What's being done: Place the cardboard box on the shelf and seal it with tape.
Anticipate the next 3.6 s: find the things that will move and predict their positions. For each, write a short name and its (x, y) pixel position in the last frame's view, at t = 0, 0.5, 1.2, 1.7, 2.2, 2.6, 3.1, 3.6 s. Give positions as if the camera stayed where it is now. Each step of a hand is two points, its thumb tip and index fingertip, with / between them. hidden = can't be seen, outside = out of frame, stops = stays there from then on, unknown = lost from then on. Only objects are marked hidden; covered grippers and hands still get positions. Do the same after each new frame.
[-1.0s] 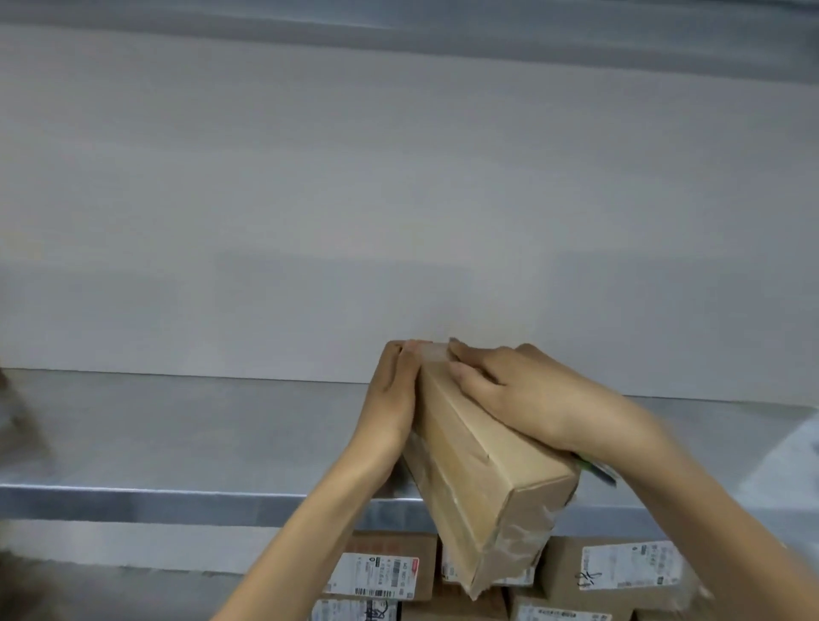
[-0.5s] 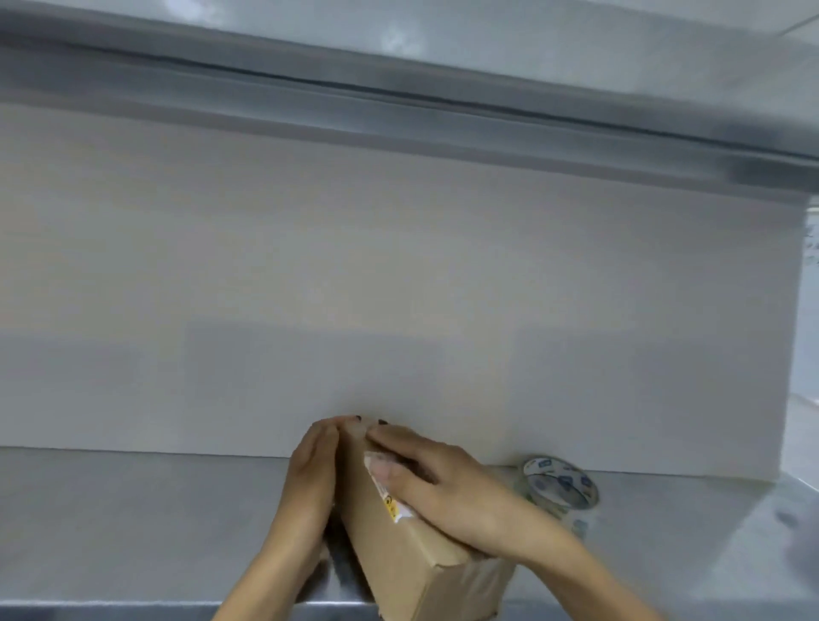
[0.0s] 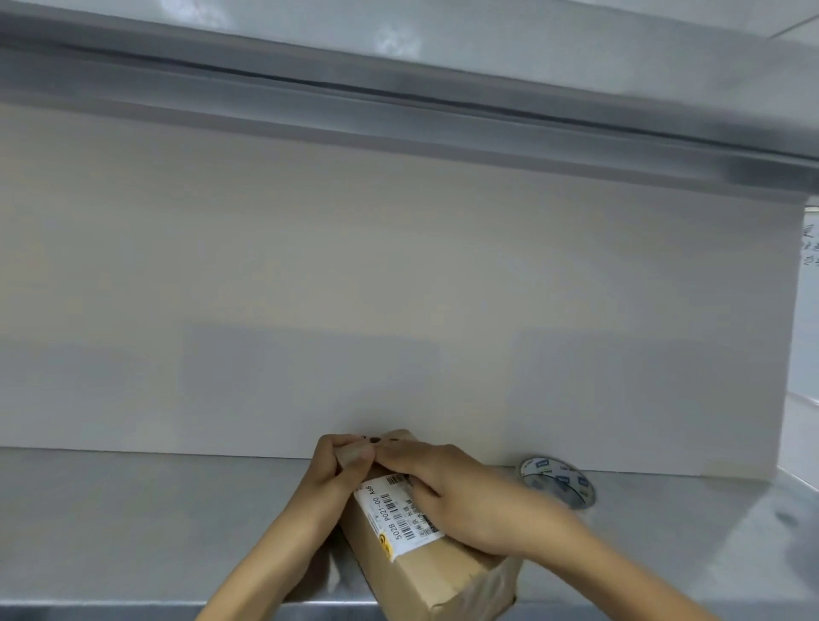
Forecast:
brown cardboard box with white shipping label: (422, 535) (443, 508) (418, 543) (411, 504) (464, 524) outside outside outside
left hand: (375, 454)/(369, 440) (367, 434)/(374, 425) (374, 422)/(374, 438) (361, 437)/(339, 450) (332, 471)/(356, 514) outside outside outside
right hand: (410, 471)/(359, 450) (436, 422)/(398, 404) (403, 442)/(362, 419) (530, 598)/(490, 501) (615, 570)/(568, 481) outside outside outside

